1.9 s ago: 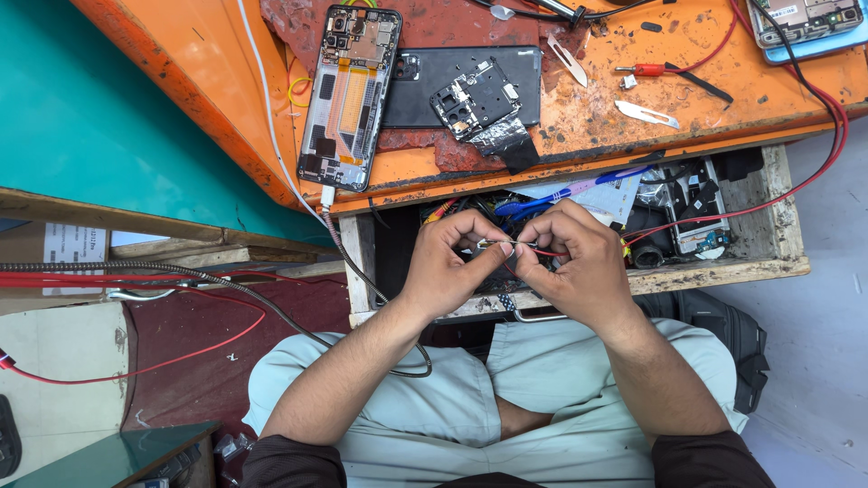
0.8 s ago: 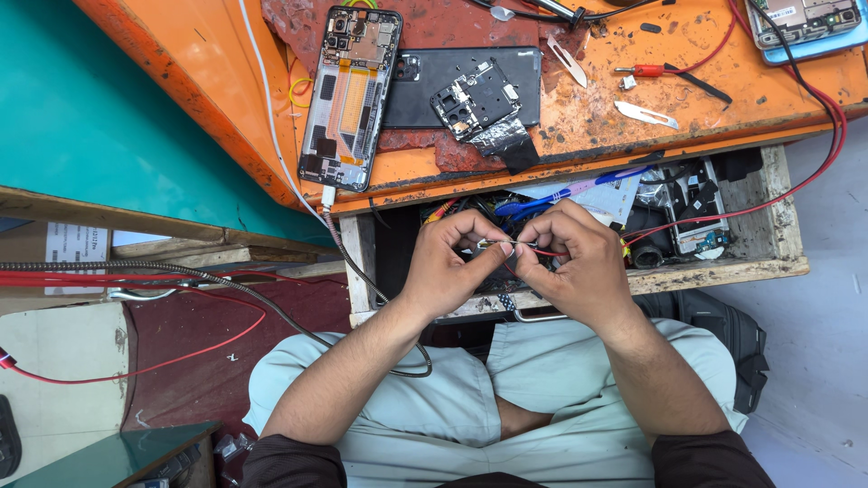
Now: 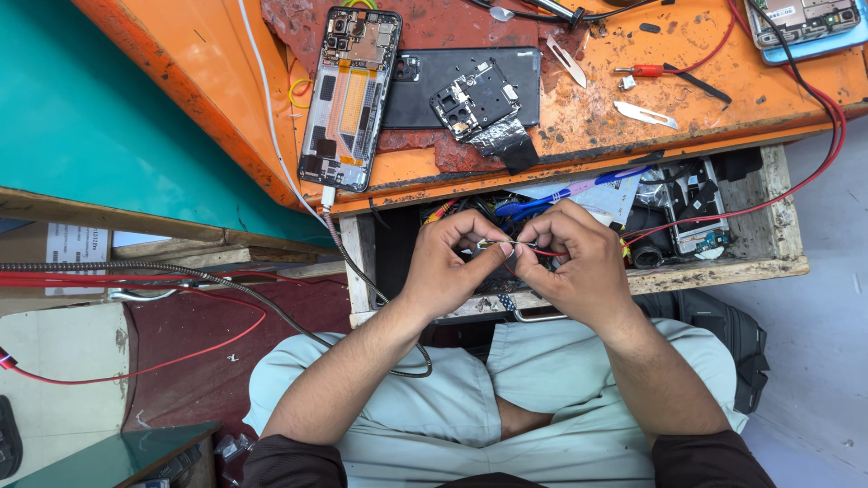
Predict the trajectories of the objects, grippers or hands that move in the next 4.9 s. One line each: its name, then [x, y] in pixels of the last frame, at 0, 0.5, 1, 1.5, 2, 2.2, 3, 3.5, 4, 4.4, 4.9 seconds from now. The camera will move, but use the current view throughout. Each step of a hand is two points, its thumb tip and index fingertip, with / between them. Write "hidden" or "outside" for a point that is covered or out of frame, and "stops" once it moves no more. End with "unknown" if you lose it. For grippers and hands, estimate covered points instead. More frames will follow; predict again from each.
red and black power leads: [739, 213] [737, 211] [738, 212] [738, 212] [737, 213] [739, 213] [733, 215] [696, 242] stops
right hand: [517, 251]/[525, 240] [518, 251]/[525, 240] [518, 249]/[525, 240] [518, 250]/[525, 240] [517, 250]/[524, 239] [517, 250]/[525, 239] [520, 254]/[526, 234] [729, 109]/[747, 83] unknown

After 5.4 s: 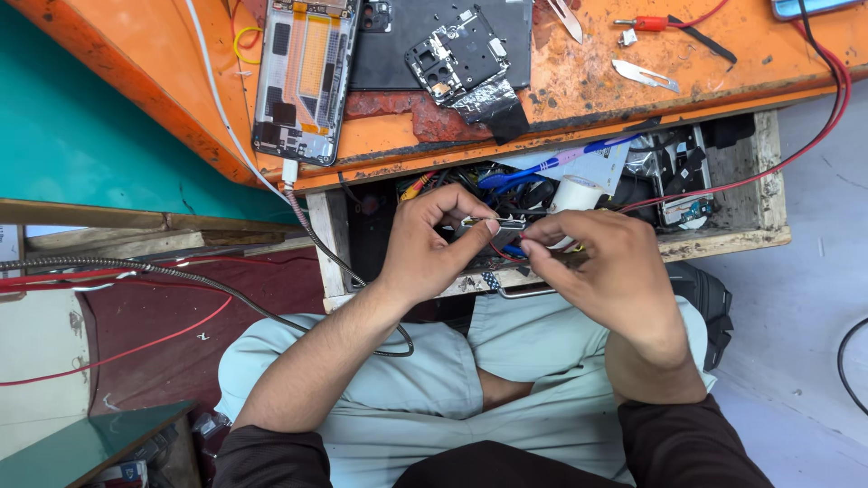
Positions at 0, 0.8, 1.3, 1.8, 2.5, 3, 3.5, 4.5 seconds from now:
red and black power leads: [726, 187] [749, 205] [762, 209] [779, 209] [775, 204] stops
right hand: [528, 247]/[533, 230] [516, 231]/[523, 214] [520, 235]/[525, 214] [517, 238]/[522, 223] stops

